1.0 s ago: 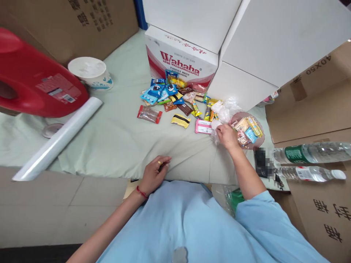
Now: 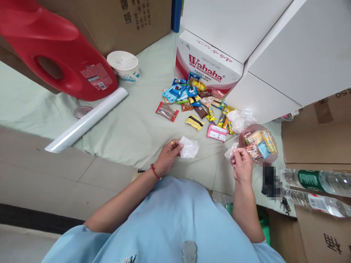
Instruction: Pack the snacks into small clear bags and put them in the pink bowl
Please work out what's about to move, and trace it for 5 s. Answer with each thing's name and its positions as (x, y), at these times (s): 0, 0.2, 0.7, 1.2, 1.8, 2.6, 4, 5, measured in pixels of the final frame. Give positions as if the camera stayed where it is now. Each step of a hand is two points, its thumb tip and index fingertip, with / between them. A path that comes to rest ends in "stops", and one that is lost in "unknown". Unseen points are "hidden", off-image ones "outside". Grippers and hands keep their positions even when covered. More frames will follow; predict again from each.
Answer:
small crumpled clear plastic bag: (189, 148) (196, 150) (231, 154) stops
thin clear plastic wrap: (231, 152) (231, 154) (243, 162) (202, 163) (193, 161) (207, 161) stops
white paper cup with blue print: (124, 66) (124, 66) (124, 66) (124, 66) (124, 66) (125, 63) (193, 148) (311, 131)
bunch of crumpled plastic bags: (123, 61) (123, 61) (123, 61) (123, 61) (123, 61) hidden (237, 114) (219, 107)
left hand: (185, 145)/(182, 147) (193, 145)/(189, 149) (221, 155)/(217, 154) (195, 151)/(189, 154) (187, 146)/(183, 153) (142, 68)/(136, 73) (179, 159)/(186, 159) (193, 169)/(195, 173)
right hand: (232, 150)/(233, 154) (231, 156)/(232, 160) (241, 166)/(239, 169) (214, 158)/(214, 163) (202, 159)/(200, 161) (222, 162)/(226, 154) (237, 115)/(249, 108) (309, 130)/(312, 134)

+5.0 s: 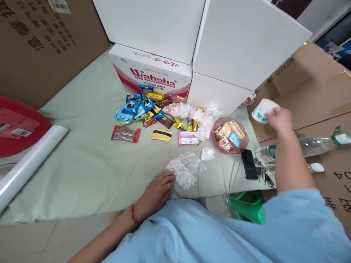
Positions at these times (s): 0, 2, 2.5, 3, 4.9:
thin clear plastic wrap: (186, 169) (186, 169) (186, 169) (186, 169) (169, 171)
white paper cup with blue print: (264, 111) (251, 120) (262, 106) hidden hidden
left hand: (172, 186)/(175, 188) (169, 177)/(174, 173) (168, 178)/(174, 173) (166, 176)/(172, 171) (163, 187)/(160, 182)
right hand: (263, 110)/(268, 112) (248, 117)/(251, 120) (258, 111)/(260, 110) (256, 100)/(256, 95) (186, 158)/(186, 158)

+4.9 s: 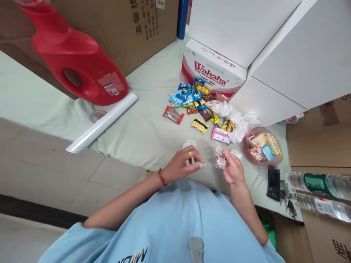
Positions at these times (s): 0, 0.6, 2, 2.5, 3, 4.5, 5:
thin clear plastic wrap: (208, 156) (205, 156) (203, 160) (205, 159) (198, 154) (189, 152) (189, 152)
left hand: (203, 166)/(199, 162) (206, 151)/(211, 156) (198, 154)/(196, 154) (180, 134)/(181, 137) (187, 147)/(184, 152) (167, 140)/(169, 148) (167, 140)/(169, 148)
right hand: (224, 151)/(220, 151) (220, 155)/(219, 153) (219, 151)/(218, 152) (229, 144)/(230, 150) (220, 139)/(221, 145) (209, 166)/(209, 162) (214, 161)/(212, 156)

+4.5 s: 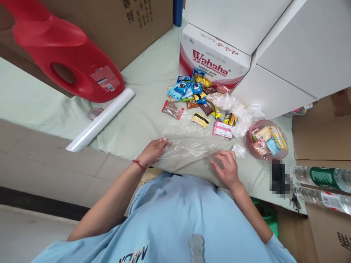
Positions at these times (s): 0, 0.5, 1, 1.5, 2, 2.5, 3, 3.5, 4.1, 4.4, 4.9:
thin clear plastic wrap: (190, 148) (185, 149) (184, 149) (182, 150) (190, 148) (188, 153) (182, 149) (184, 145) (192, 154) (188, 153) (172, 159)
left hand: (167, 137)/(170, 145) (166, 137)/(170, 145) (165, 137)/(169, 145) (166, 140)/(164, 137) (177, 142)/(185, 137) (181, 147)/(180, 133) (172, 152)/(175, 137) (187, 160)/(188, 161) (190, 148)/(191, 143) (179, 147)/(183, 136) (177, 150)/(180, 138)
right hand: (211, 162)/(210, 158) (215, 157)/(213, 151) (214, 152)/(214, 143) (186, 157)/(184, 158) (188, 158)/(187, 159) (188, 172)/(186, 175) (203, 143)/(202, 134) (205, 143)/(203, 135) (203, 147)/(200, 139) (208, 151)/(204, 145) (198, 124)/(201, 115)

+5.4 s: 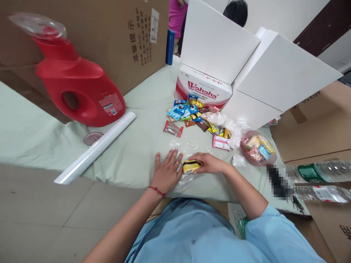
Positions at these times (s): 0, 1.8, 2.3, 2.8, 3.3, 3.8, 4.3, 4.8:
thin clear plastic wrap: (190, 174) (190, 174) (190, 174) (190, 174) (190, 174) (190, 174) (191, 170) (194, 162)
yellow snack packet with black stripe: (196, 116) (198, 115) (204, 164) (193, 160) (196, 156) (189, 161) (193, 162) (193, 162)
left hand: (183, 167)/(184, 155) (174, 161)/(174, 149) (175, 152)/(174, 145) (172, 161)/(171, 149) (173, 162)/(171, 149) (166, 164)/(164, 153) (159, 193)/(167, 188) (162, 148)/(162, 140)
right hand: (194, 173)/(187, 161) (199, 113)/(201, 112) (209, 158)/(208, 154) (201, 168)/(192, 154) (198, 164)/(194, 152) (193, 170)/(188, 154) (206, 197)/(200, 194) (208, 159)/(208, 161)

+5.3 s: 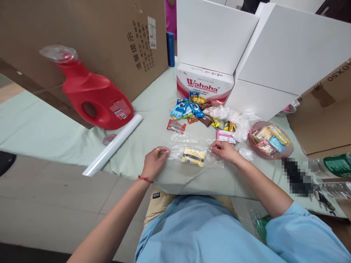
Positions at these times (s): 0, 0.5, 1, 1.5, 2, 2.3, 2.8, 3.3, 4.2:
thin clear plastic wrap: (191, 153) (197, 154) (195, 153) (188, 151) (192, 152) (205, 150) (198, 156) (177, 154) (237, 139)
yellow snack packet with black stripe: (193, 159) hidden hidden hidden hidden hidden hidden hidden (234, 142)
yellow snack packet with black stripe: (194, 156) (195, 158) (196, 156) (190, 153) (188, 154) (191, 151) (193, 154) (181, 156) (230, 143)
left hand: (169, 151)/(168, 150) (181, 163)/(190, 156) (191, 159)/(195, 154) (175, 157)/(181, 157) (174, 154)/(170, 156) (192, 160)/(195, 157) (193, 168)/(198, 156) (191, 172)/(196, 161) (176, 168)/(178, 165)
right hand: (210, 149)/(211, 152) (202, 140)/(202, 135) (198, 141)/(197, 141) (194, 166)/(184, 157) (193, 163)/(184, 158) (193, 165)/(187, 165) (210, 158)/(210, 158) (183, 146)/(183, 146) (241, 142)/(237, 135)

